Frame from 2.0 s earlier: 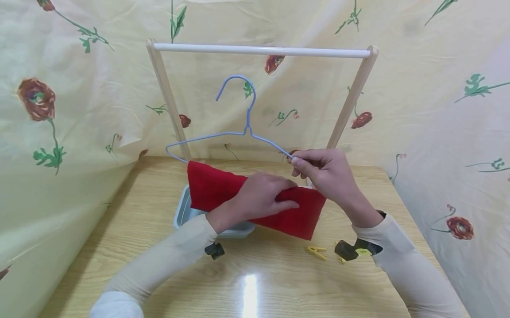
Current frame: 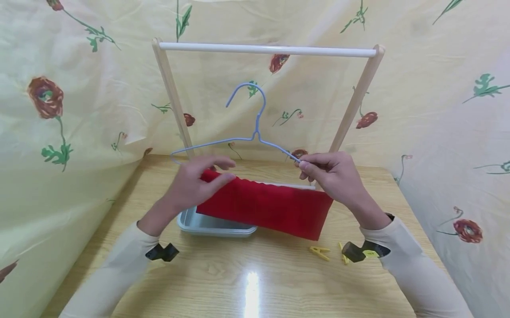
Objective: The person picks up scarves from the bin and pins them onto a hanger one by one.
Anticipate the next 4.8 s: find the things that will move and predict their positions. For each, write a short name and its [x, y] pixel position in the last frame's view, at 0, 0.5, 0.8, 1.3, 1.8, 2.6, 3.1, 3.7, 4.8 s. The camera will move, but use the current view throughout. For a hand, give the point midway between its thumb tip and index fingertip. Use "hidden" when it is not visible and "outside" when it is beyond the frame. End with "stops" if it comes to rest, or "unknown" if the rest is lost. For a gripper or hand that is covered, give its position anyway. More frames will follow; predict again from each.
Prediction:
blue wire hanger: [257, 135] [256, 134] [256, 134] [255, 135] [252, 135] [251, 135] [248, 133] stops
red scarf: [263, 206] [262, 205] [262, 204] [262, 204] [260, 205] [257, 204] [254, 201] [252, 201] [250, 203]
left hand: [243, 172] [217, 144] [224, 146] [227, 149] [226, 151] [223, 148] [220, 145] stops
right hand: [307, 167] [308, 165] [308, 164] [307, 165] [304, 166] [304, 165] [328, 154] [369, 175] [362, 238]

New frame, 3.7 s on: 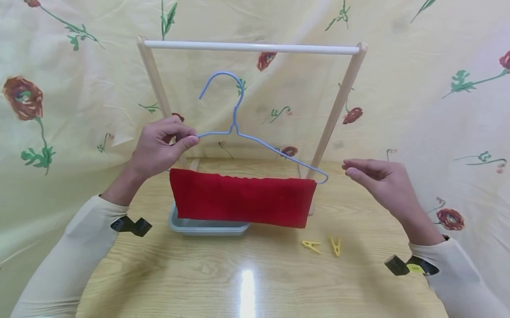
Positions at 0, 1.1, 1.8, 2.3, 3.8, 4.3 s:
yellow clothespin: [336, 247] [336, 247] [332, 247] [330, 241] [327, 206] [303, 189]
right hand: [356, 169] [351, 231] [343, 238] [336, 239] [340, 205] [324, 188]

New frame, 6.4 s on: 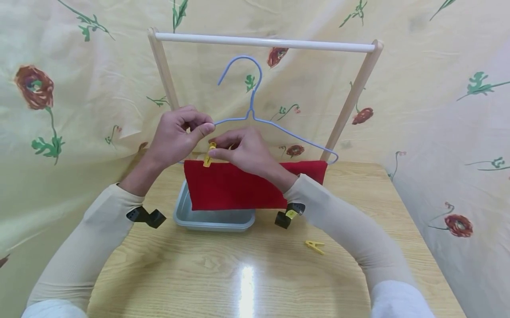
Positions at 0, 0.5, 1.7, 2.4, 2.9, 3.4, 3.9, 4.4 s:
yellow clothespin: [210, 155] [195, 155] [188, 164] [182, 162] [181, 160] stops
right hand: [217, 148] [204, 145] [197, 148] [202, 145] [224, 150] [262, 160] [313, 172] [337, 196]

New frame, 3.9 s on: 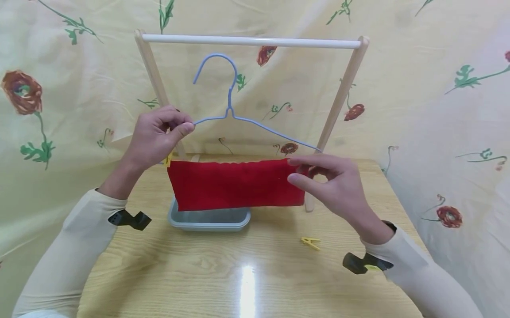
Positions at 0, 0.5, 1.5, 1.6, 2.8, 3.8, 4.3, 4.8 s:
yellow clothespin: [310, 242] [310, 242] [310, 242] [310, 242] [313, 235] [327, 205] [324, 181] [317, 162]
right hand: [301, 170] [327, 192] [323, 232] [322, 234] [327, 236] [342, 202] [340, 181] [336, 163]

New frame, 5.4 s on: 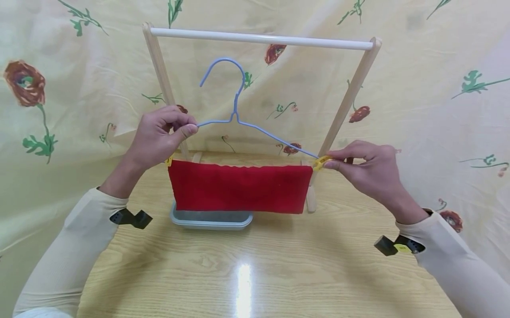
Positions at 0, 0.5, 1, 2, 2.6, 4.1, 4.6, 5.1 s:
yellow clothespin: [321, 163] [317, 168] [312, 172] [314, 169] [314, 175] [319, 174] [317, 173] [314, 175]
right hand: [337, 162] [330, 168] [322, 174] [326, 171] [331, 171] [321, 138] [293, 143] [286, 149]

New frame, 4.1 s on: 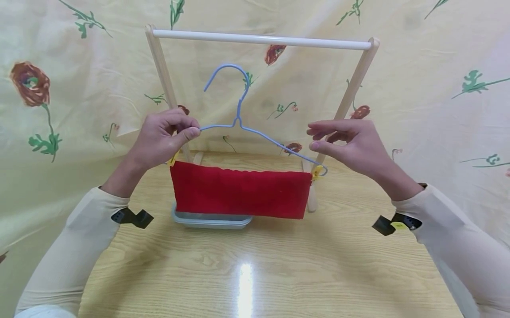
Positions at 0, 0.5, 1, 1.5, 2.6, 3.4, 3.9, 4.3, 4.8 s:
blue wire hanger: [237, 121] [238, 123] [237, 123] [239, 126] [248, 125] [267, 122] [286, 99] [298, 80] [306, 67]
red scarf: [241, 193] [240, 192] [239, 192] [240, 195] [249, 192] [269, 192] [283, 181] [293, 169] [301, 163]
yellow clothespin: [173, 160] [173, 160] [172, 160] [174, 161] [184, 160] [203, 157] [216, 138] [224, 121] [234, 112]
yellow clothespin: [317, 172] [316, 172] [313, 174] [315, 180] [322, 178] [346, 173] [368, 163] [380, 152] [389, 145]
left hand: [206, 133] [206, 133] [205, 134] [209, 136] [219, 134] [171, 104] [175, 114] [184, 116] [190, 121]
right hand: [319, 137] [292, 142] [285, 148] [285, 156] [293, 152] [314, 145] [334, 128] [346, 113] [351, 103]

